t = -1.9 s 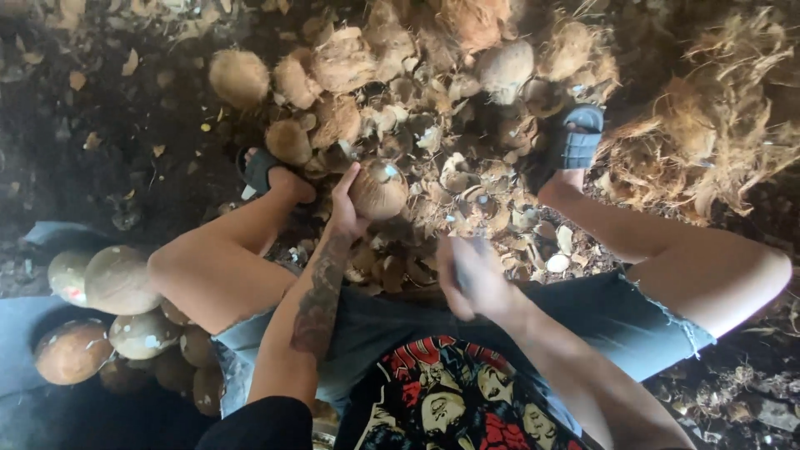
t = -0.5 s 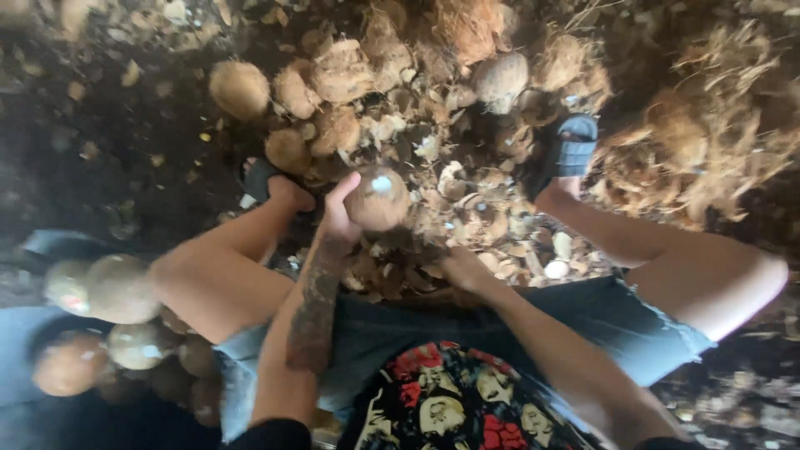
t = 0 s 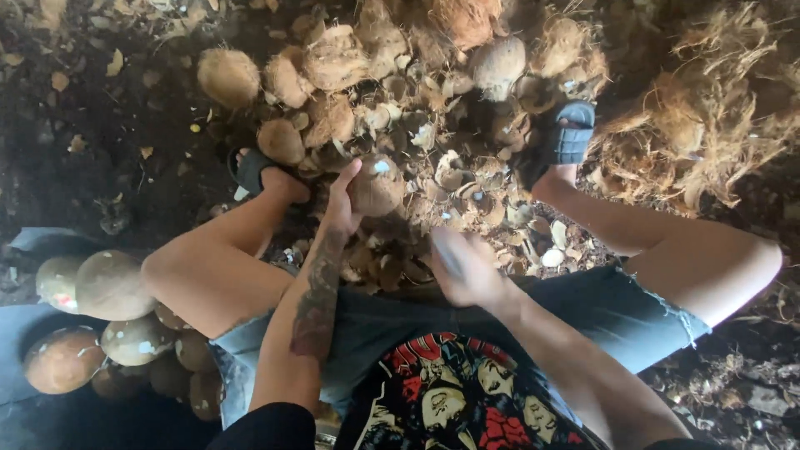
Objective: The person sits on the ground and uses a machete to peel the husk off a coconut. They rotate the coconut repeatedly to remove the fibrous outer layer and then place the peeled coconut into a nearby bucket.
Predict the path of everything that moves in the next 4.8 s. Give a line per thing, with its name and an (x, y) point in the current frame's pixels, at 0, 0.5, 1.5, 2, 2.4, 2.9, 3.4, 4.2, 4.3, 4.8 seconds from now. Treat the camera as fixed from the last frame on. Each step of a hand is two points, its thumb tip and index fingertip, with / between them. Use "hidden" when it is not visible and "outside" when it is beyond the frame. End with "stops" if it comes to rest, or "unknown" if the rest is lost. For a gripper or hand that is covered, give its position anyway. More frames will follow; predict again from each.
curved machete: (445, 250) (539, 252) (428, 226) (433, 245) (463, 183) (431, 208) (593, 202) (535, 296) (422, 234) (509, 257)
left hand: (359, 161)/(375, 163) (349, 159)/(366, 157) (333, 155)/(360, 148) (362, 163)/(373, 165) (350, 159)/(364, 161) (352, 159)/(361, 160) (349, 164)/(367, 168) (353, 165)/(367, 165) (344, 163)/(360, 162) (355, 163)/(372, 165)
right hand: (440, 254)/(438, 250) (441, 275)/(448, 279) (436, 258)/(435, 257) (435, 271)/(430, 247) (453, 245)/(449, 244) (440, 258)/(435, 251) (461, 280)/(472, 276) (427, 271)/(420, 268) (432, 257)/(429, 256) (425, 249)/(421, 243)

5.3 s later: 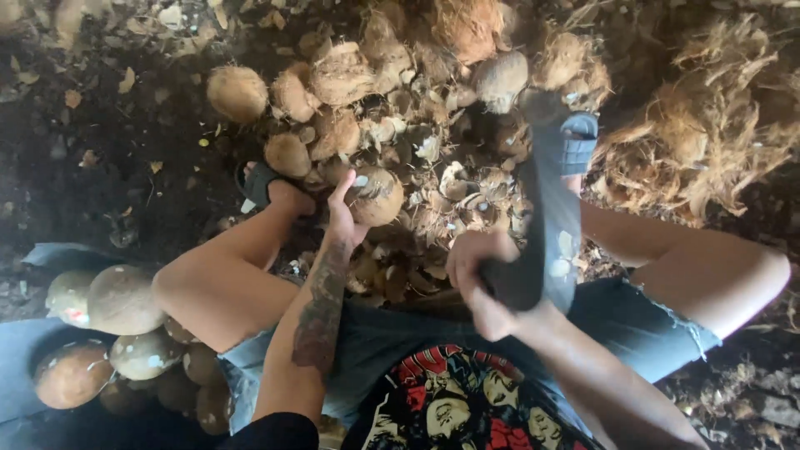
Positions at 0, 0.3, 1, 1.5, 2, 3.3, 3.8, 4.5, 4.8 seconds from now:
curved machete: (550, 238) (437, 241) (432, 216) (590, 236) (466, 212) (473, 199) (426, 220) (527, 143) (439, 229)
left hand: (353, 170)/(368, 168) (349, 170)/(367, 167) (370, 179)/(381, 181) (350, 171)/(365, 170) (365, 178)/(375, 174) (369, 177)/(374, 176) (366, 178)/(378, 172) (345, 169)/(366, 164) (362, 177)/(374, 168)
right hand: (473, 227)/(480, 232) (444, 261)/(448, 255) (438, 270)/(438, 274) (447, 274)/(449, 273) (448, 243)/(444, 257) (457, 257)/(449, 259) (435, 265)/(435, 254) (462, 228)/(477, 220) (446, 256)/(447, 268)

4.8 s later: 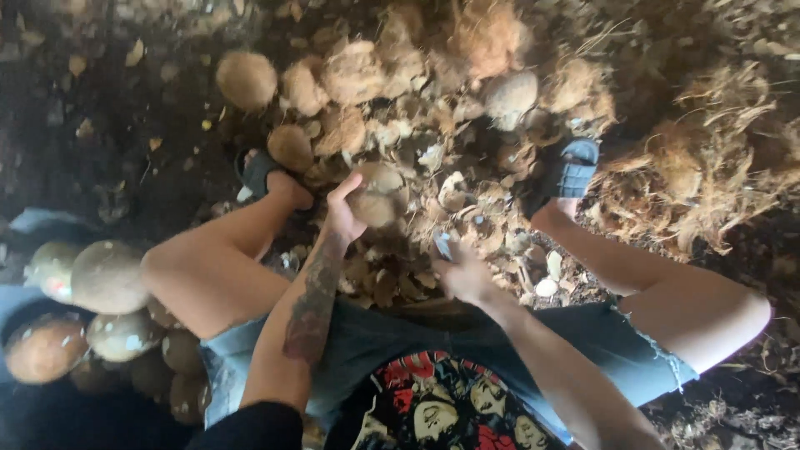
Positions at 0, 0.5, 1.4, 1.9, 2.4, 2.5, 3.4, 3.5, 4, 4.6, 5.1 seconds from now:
curved machete: (438, 235) (442, 205) (444, 218) (428, 231) (495, 176) (553, 202) (417, 219) (429, 230) (575, 321) (472, 236) (424, 233)
left hand: (365, 175)/(378, 167) (371, 169)/(382, 160) (357, 163)/(361, 158) (375, 166)/(361, 167) (365, 163)/(370, 158) (365, 162)/(368, 163) (379, 173)/(382, 171) (388, 185)/(392, 174) (366, 172)/(370, 177) stops
right hand: (441, 263)/(442, 274) (428, 259)/(440, 257) (431, 263)/(435, 260) (423, 269)/(422, 255) (443, 271)/(457, 261) (450, 283)/(474, 277) (427, 269)/(430, 256) (437, 263)/(438, 263) (446, 277)/(448, 284) (447, 269)/(436, 276) (423, 275)/(425, 274)

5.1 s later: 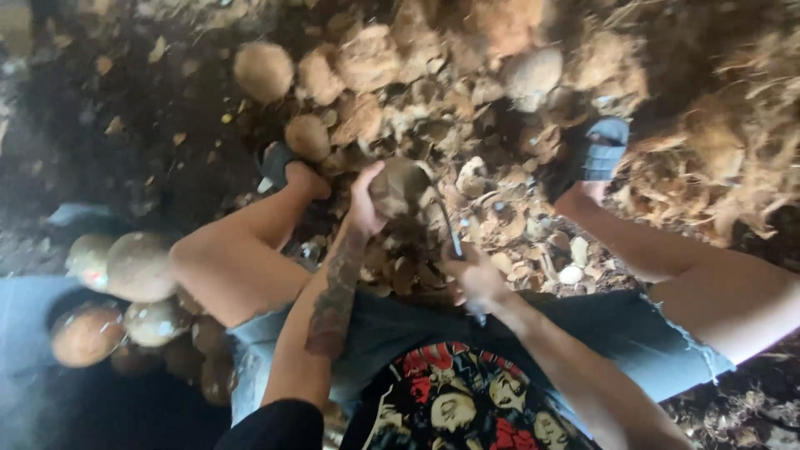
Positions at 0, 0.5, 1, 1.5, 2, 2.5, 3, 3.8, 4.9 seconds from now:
curved machete: (446, 219) (582, 168) (438, 213) (548, 317) (503, 188) (465, 205) (449, 231) (461, 208) (564, 236)
right hand: (445, 261)/(447, 260) (487, 276)/(504, 266) (437, 259)/(438, 251) (443, 262)/(439, 247) (473, 238)/(471, 267) (472, 250)/(466, 255) (444, 254)/(444, 257) (457, 240)/(457, 254) (490, 292)/(495, 308)

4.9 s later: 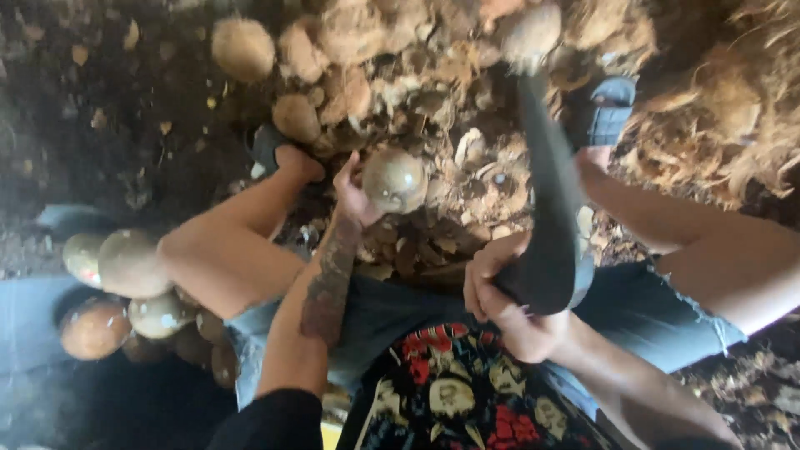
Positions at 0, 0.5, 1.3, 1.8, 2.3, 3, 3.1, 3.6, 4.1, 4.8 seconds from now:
curved machete: (556, 225) (427, 205) (444, 214) (589, 267) (476, 187) (441, 223) (419, 215) (408, 215) (407, 239) (439, 195)
left hand: (357, 153)/(389, 155) (371, 145)/(382, 145) (367, 147)/(390, 135) (374, 156)/(385, 154) (367, 146)/(378, 147) (382, 154)/(391, 160) (382, 151)/(391, 155) (382, 154)/(392, 158) (378, 146)/(387, 154) (374, 135)/(389, 138)
right hand: (479, 288)/(486, 304) (436, 247)/(436, 245) (440, 243)/(443, 239) (472, 257)/(475, 268) (457, 243)/(450, 233) (455, 245)/(447, 228) (452, 252)/(441, 222) (448, 243)/(436, 224) (438, 256)/(441, 223) (454, 232)/(461, 216)

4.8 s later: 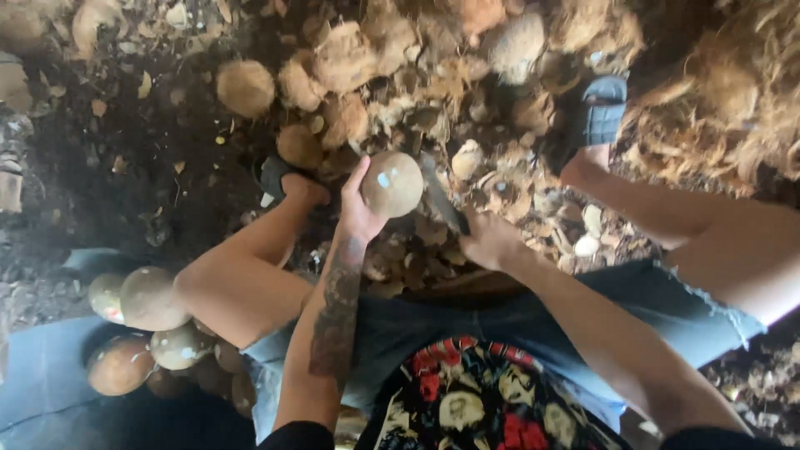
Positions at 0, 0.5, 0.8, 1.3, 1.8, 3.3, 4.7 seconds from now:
round brown coconut: (391, 185) (396, 189) (397, 192) (396, 199) (393, 191) (397, 187) (401, 202)
curved machete: (442, 202) (456, 200) (431, 251) (441, 234) (432, 230) (425, 223) (457, 191)
left hand: (373, 149)/(388, 151) (379, 152)/(393, 149) (383, 166)/(398, 168) (376, 166)/(398, 166) (376, 162)/(393, 166) (381, 160)/(392, 166) (382, 171)/(406, 164)
right hand: (460, 238)/(467, 221) (454, 243)/(458, 226) (452, 255)/(452, 241) (461, 262)/(447, 230) (461, 257)/(447, 225) (460, 258)/(447, 226) (471, 246)/(469, 217)

